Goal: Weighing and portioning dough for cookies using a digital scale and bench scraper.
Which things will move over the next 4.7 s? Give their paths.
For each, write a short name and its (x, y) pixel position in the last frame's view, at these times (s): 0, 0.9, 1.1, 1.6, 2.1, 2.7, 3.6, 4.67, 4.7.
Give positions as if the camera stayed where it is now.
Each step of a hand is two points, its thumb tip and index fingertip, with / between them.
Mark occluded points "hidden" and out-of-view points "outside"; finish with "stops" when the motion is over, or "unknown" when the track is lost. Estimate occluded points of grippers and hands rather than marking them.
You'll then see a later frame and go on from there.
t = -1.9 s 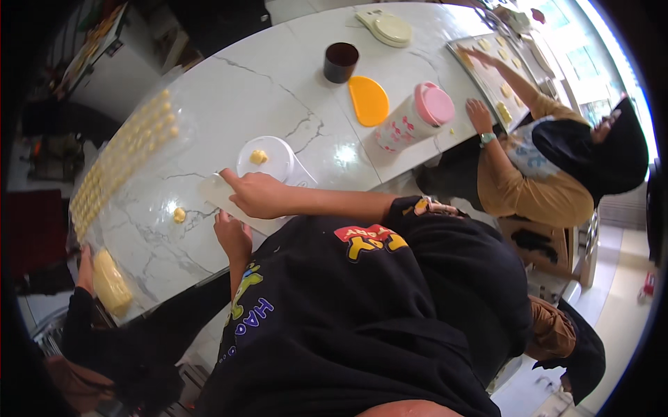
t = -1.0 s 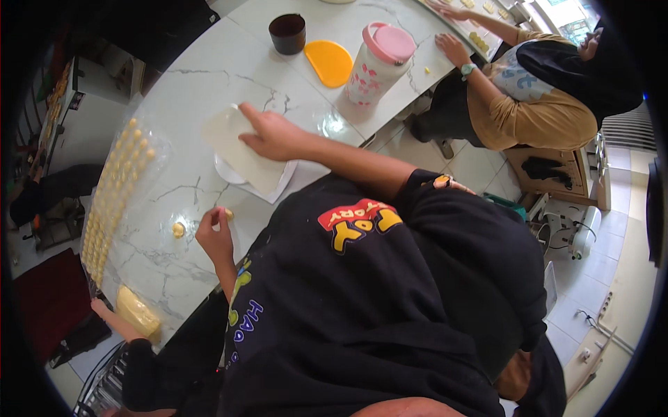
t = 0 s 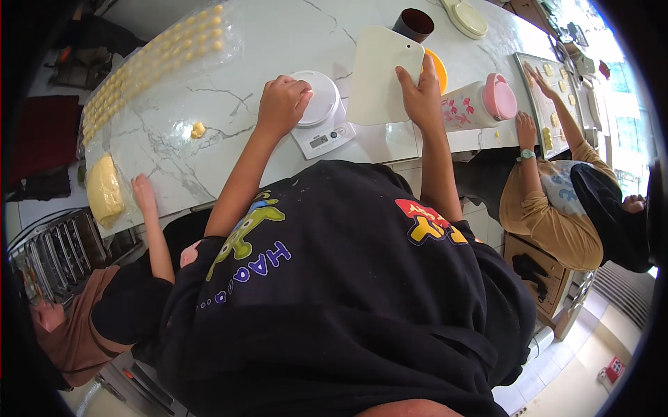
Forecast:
white plastic bench scraper: (382, 77) (368, 73) (371, 72) (353, 68) (376, 73) (255, 92) (391, 61) (195, 143) (194, 142)
small yellow dough piece: (305, 89) (306, 90) (233, 84) (221, 105) stops
small yellow dough piece: (262, 140) (262, 140) (262, 140) (267, 143) (301, 93) stops
left hand: (306, 93)/(310, 84) (298, 95)/(308, 85) (239, 85)/(235, 76) (262, 143)/(264, 130) (310, 103)/(298, 74) (252, 113)/(244, 95) (210, 129)/(185, 125) (196, 173)/(178, 171) (196, 172)/(178, 170)
right hand: (399, 66)/(407, 56) (391, 64)/(400, 53) (392, 65)/(400, 54) (376, 61)/(384, 47) (394, 65)/(402, 54) (266, 78)/(265, 53) (403, 57)/(404, 53) (259, 117)/(255, 107) (255, 120)/(252, 110)

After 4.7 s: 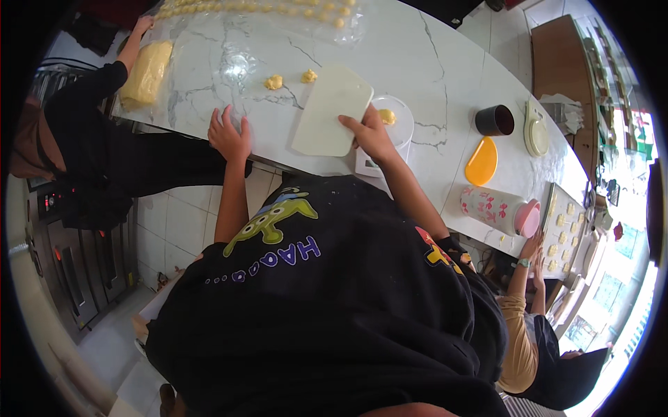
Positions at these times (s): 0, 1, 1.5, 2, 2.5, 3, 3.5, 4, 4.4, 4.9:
white plastic bench scraper: (332, 113) (285, 134) (286, 120) (318, 117) (318, 117) (318, 117) (318, 117) (318, 117) (318, 117) hidden
left hand: (243, 115)/(229, 104) (271, 122)/(265, 105) (264, 103)/(263, 87) (327, 139)/(327, 132) (334, 138)/(330, 107) (328, 115)/(329, 106) (327, 112)/(314, 120) (340, 114)/(340, 89) (336, 113)/(336, 94) (343, 121)/(335, 95)
right hand: (338, 111)/(338, 100) (353, 137)/(350, 118) (442, 138)/(440, 125) (416, 165)/(428, 148) (411, 162)/(431, 142) (424, 155)/(430, 149) (422, 143)/(426, 155) (417, 135)/(434, 118) (423, 137)/(435, 129) (431, 132)/(447, 122)

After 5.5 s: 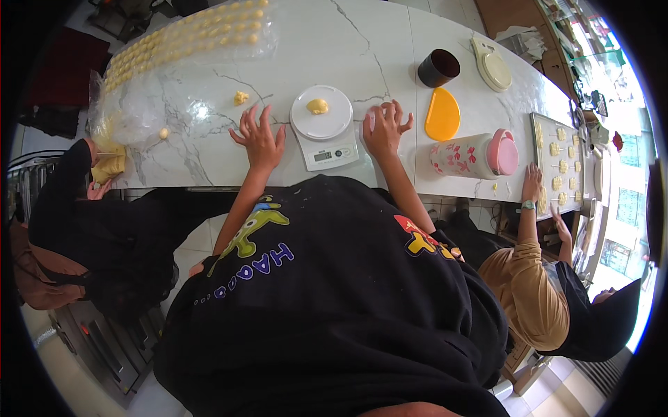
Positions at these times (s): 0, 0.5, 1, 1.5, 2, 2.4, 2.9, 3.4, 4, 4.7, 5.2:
white plastic bench scraper: (217, 134) (217, 134) (217, 134) (217, 134) (217, 134) (217, 134) (217, 134) (217, 134) (217, 134) (238, 168) (241, 185)
long yellow dough slab: hidden hidden hidden hidden hidden hidden hidden (80, 168) (80, 168) (225, 128) (225, 133)
left hand: (283, 125)/(270, 106) (280, 135)/(262, 119) (263, 134)/(264, 147) (269, 132)/(268, 144) (272, 133)/(271, 145) (273, 133)/(270, 145) (272, 133)/(270, 146) (281, 143)/(274, 153) (274, 175)/(267, 175) (241, 134)/(231, 102) (246, 98)/(250, 83)
right hand: (369, 116)/(374, 102) (373, 122)/(379, 129) (393, 113)/(390, 131) (387, 111)/(389, 129) (382, 114)/(383, 127) (381, 113)/(383, 126) (380, 113)/(382, 127) (377, 113)/(380, 127) (376, 114)/(379, 126) (261, 175)/(245, 163) (264, 182)/(256, 174)

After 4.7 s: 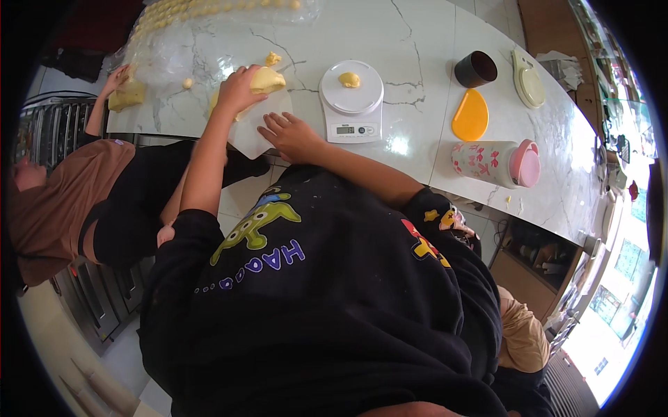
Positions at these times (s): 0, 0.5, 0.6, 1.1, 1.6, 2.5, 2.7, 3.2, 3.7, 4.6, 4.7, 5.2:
white plastic bench scraper: (258, 125) (262, 142) (264, 139) (281, 133) (351, 105) (293, 90) (286, 88) (347, 87) (422, 134) (572, 199) (575, 201) (581, 208)
small yellow dough piece: (272, 59) (277, 62) (278, 59) (251, 56) (223, 54) stops
long yellow dough slab: (250, 87) (251, 90) (251, 90) (251, 90) (255, 92) (248, 106) stops
tiny yellow dough bit: hidden hidden hidden hidden hidden hidden hidden (312, 99) (327, 74) hidden hidden hidden
left hand: (265, 97)/(261, 64) (277, 63)/(283, 49) (276, 58)/(281, 48) (247, 47)/(233, 28) (274, 91)/(277, 73) (295, 114)/(298, 103) (296, 115)/(295, 102) (310, 110)/(312, 84) (323, 80)/(326, 70) (340, 82)/(324, 60) (336, 90)/(319, 73) (318, 131)/(299, 131)
right hand: (278, 140)/(264, 126) (280, 146)/(274, 138) (289, 145)/(279, 134) (315, 150)/(299, 133) (367, 130)/(366, 114) (291, 114)/(304, 80) (280, 108)/(292, 76) (381, 87)/(405, 71) (425, 135)/(442, 112) (559, 212)/(578, 197) (572, 212)/(587, 202) (582, 213)/(591, 206)

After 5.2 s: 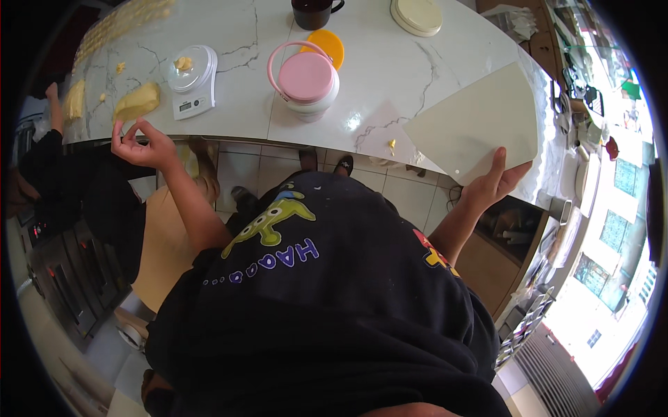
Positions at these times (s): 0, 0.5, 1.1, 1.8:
white plastic bench scraper: (478, 125) (488, 130) (498, 139) (501, 146)
left hand: (142, 113)/(122, 119) (140, 132)/(122, 140) (161, 165)/(141, 173) (156, 178)/(135, 187)
right hand: (505, 145)/(526, 137) (513, 150)/(532, 144) (520, 157)/(537, 149) (514, 157)/(532, 151)

